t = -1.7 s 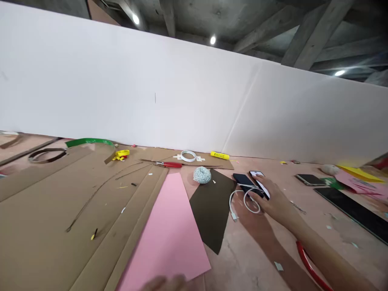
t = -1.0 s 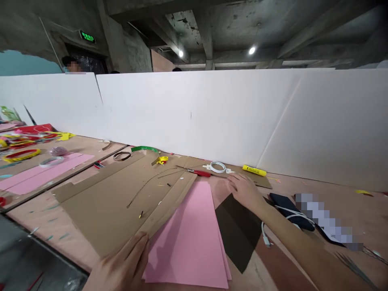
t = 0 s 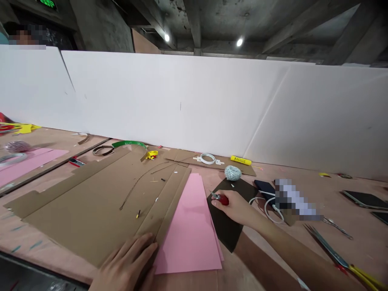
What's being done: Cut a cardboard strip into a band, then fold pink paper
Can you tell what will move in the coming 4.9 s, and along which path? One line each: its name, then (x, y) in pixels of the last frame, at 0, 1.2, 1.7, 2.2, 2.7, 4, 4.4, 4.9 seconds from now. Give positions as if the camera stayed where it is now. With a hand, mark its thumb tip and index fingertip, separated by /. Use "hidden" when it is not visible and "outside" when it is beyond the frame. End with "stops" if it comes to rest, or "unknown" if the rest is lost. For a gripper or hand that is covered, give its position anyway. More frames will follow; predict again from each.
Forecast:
large brown cardboard sheet: hidden (144, 202) (144, 202) (135, 210) (138, 232) (147, 212) stops
stack of pink paper: (191, 226) (204, 190) (182, 154) (176, 152) stops
red-handled craft knife: (222, 199) (280, 209) (291, 213) (246, 237) (275, 224) (247, 196) (241, 197) (232, 192)
dark brown paper sheet: (230, 217) (230, 217) (230, 217) (225, 209) (252, 217) (251, 210) stops
right hand: (210, 199)/(212, 200) (257, 199)/(251, 201) (266, 205)/(260, 208) (244, 241)/(228, 223) (262, 223)/(260, 221) (234, 194)/(239, 188) (233, 194)/(231, 187) (224, 188)/(223, 181)

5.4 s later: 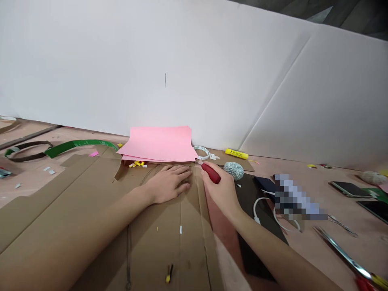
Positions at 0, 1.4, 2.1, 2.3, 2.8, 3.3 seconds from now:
red-handled craft knife: (210, 172) (202, 177) (202, 179) (202, 179) stops
right hand: (204, 171)/(202, 163) (197, 175)/(195, 168) (196, 178)/(193, 172) (197, 179)/(194, 171) (197, 181)/(196, 172) (197, 177)/(198, 170)

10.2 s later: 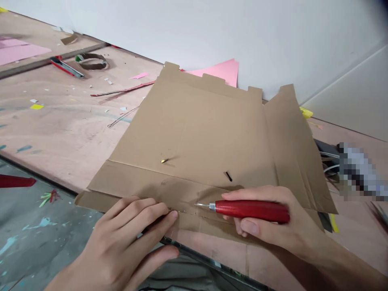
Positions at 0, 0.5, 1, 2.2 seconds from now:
red-handled craft knife: (250, 210) (261, 219) (265, 230) (268, 230)
left hand: (170, 240)/(176, 218) (187, 203)/(183, 211) (190, 202)/(204, 182) (188, 206)/(208, 193)
right hand: (236, 226)/(221, 201) (241, 222)/(236, 214) (250, 228)/(236, 226) (260, 237)/(247, 231)

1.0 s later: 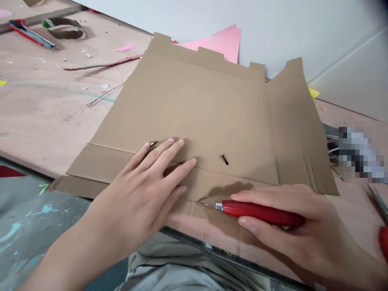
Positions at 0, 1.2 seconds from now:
left hand: (179, 187)/(196, 167) (177, 192)/(199, 178)
right hand: (242, 211)/(227, 210) (252, 219)/(239, 214)

